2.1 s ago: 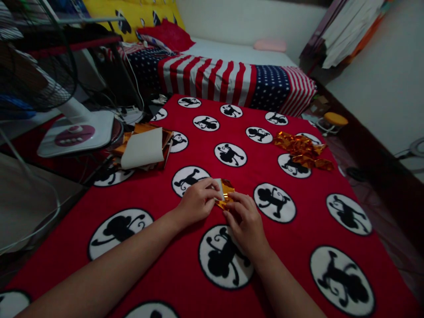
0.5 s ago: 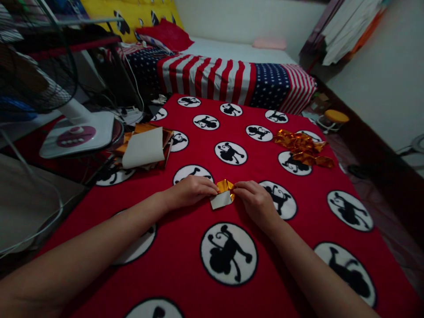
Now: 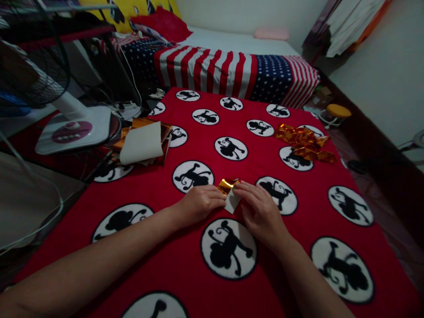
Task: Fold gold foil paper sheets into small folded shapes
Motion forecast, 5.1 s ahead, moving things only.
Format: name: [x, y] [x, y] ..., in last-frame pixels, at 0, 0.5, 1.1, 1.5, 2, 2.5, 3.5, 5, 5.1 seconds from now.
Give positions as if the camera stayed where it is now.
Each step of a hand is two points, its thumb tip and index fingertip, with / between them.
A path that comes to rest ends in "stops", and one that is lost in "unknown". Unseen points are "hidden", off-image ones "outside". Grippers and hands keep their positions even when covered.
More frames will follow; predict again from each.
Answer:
right hand: [247, 203]/[233, 192] [244, 211]/[234, 199] [239, 206]/[231, 203] [236, 205]/[231, 203] [236, 199]/[235, 201] [235, 198]/[236, 201] [236, 197]/[236, 199] [242, 197]/[238, 195] [241, 197]/[238, 195]

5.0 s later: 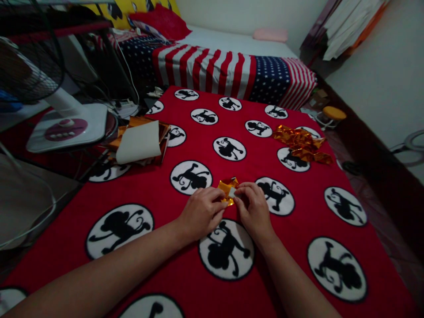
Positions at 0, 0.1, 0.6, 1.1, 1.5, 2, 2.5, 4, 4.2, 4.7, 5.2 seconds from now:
gold foil paper sheet: [228, 190] [228, 190] [228, 191] [230, 192] [231, 192] [232, 194] [228, 200] [229, 200] [229, 200] [229, 200] [230, 193]
left hand: [225, 209]/[229, 208] [225, 212]/[229, 208] [230, 209]/[224, 211] [230, 209]/[224, 210] [229, 207]/[226, 207] [229, 202]/[223, 205] [224, 201]/[221, 201] [218, 209]/[229, 204] [218, 210]/[229, 204] [222, 215]/[228, 204] [221, 199]/[225, 200]
right hand: [239, 197]/[236, 195] [239, 197]/[236, 195] [238, 196]/[236, 195] [235, 172]/[234, 176] [234, 178]/[233, 178] [241, 183]/[238, 184] [247, 202]/[239, 201] [242, 206]/[236, 204] [241, 205]/[237, 207] [242, 203]/[236, 204] [241, 201]/[237, 202]

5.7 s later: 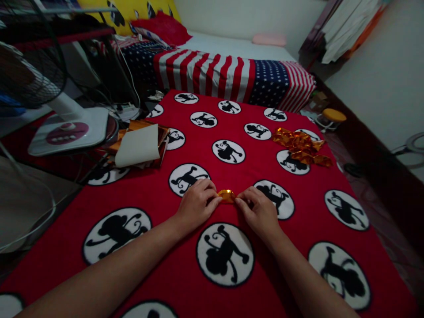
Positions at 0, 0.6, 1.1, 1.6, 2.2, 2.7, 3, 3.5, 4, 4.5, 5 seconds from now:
gold foil paper sheet: [226, 196] [226, 196] [226, 195] [226, 195] [225, 192] [218, 190] [219, 192] [224, 196] stops
left hand: [221, 197]/[219, 202] [220, 195]/[214, 199] [219, 193]/[213, 196] [219, 193]/[213, 196] [219, 191]/[214, 194] [224, 195]/[223, 184] [223, 194]/[224, 188] [219, 198]/[220, 194] [218, 200]/[217, 199] [218, 195]/[215, 198] [218, 194]/[213, 197]
right hand: [238, 198]/[238, 203] [237, 198]/[238, 200] [237, 198]/[239, 199] [238, 194]/[239, 199] [235, 195]/[237, 200] [230, 195]/[229, 194] [230, 196]/[228, 199] [231, 198]/[236, 201] [230, 205]/[232, 203] [232, 200]/[235, 205] [233, 197]/[236, 201]

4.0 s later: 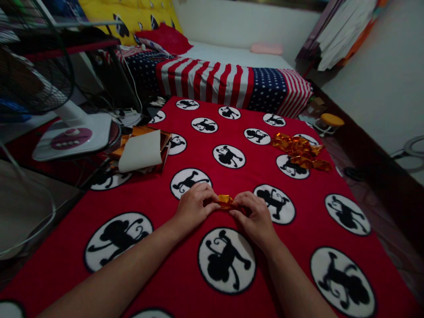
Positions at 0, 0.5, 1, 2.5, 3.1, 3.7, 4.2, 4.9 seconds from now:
gold foil paper sheet: [225, 201] [224, 201] [225, 200] [224, 199] [223, 184] [223, 188] [227, 190] [228, 190]
left hand: [219, 205]/[218, 203] [219, 199]/[216, 203] [219, 199]/[214, 201] [220, 198]/[217, 196] [229, 186]/[226, 178] [227, 188]/[226, 184] [228, 185]/[228, 185] [227, 184]/[226, 186]
right hand: [231, 209]/[233, 207] [233, 204]/[236, 209] [234, 202]/[237, 205] [236, 199]/[235, 202] [234, 187]/[231, 187] [231, 188]/[229, 189] [233, 188]/[231, 191] [234, 189]/[231, 192]

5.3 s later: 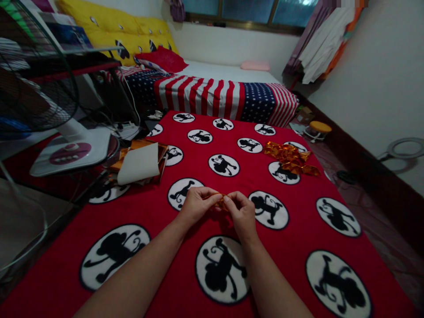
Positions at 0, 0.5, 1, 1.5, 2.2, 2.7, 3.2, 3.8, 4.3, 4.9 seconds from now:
gold foil paper sheet: [221, 200] [224, 201] [220, 190] [219, 190] [215, 196] [218, 200] [223, 193] [223, 193] [227, 191] [223, 192]
left hand: [224, 196]/[222, 198] [223, 194]/[224, 197] [216, 186]/[216, 188] [219, 188]/[219, 190] [220, 191]/[218, 191] [222, 195]/[221, 196] [220, 194]/[217, 188] [213, 184]/[214, 176] [219, 199]/[211, 187] [214, 189]/[213, 188]
right hand: [226, 198]/[226, 203] [226, 198]/[226, 203] [224, 197]/[226, 196] [228, 195]/[224, 199] [225, 198]/[223, 202] [222, 198]/[222, 204] [234, 195]/[233, 203] [236, 194]/[235, 202] [240, 195]/[239, 200] [231, 197]/[231, 203]

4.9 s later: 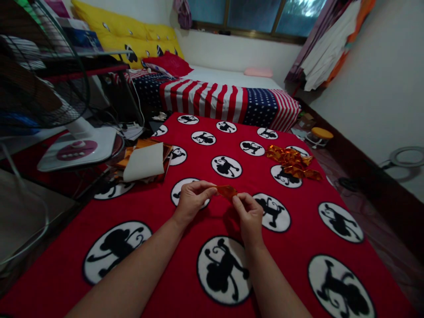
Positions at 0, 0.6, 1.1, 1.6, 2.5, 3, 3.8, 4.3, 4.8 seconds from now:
gold foil paper sheet: [227, 192] [217, 203] [216, 206] [215, 208] [214, 208] [213, 210] [216, 214] [217, 213] [232, 196]
left hand: [218, 189]/[216, 188] [221, 188]/[223, 194] [221, 188]/[223, 192] [220, 189]/[223, 192] [218, 188]/[219, 192] [219, 188]/[217, 195] [225, 195]/[225, 200] [225, 193]/[225, 196] [232, 199]/[228, 206]
right hand: [234, 198]/[234, 203] [209, 216]/[213, 219] [223, 201]/[226, 215] [222, 203]/[225, 218] [220, 203]/[221, 215] [220, 203]/[220, 216] [223, 203]/[223, 213] [222, 199]/[221, 209] [238, 192]/[234, 197]

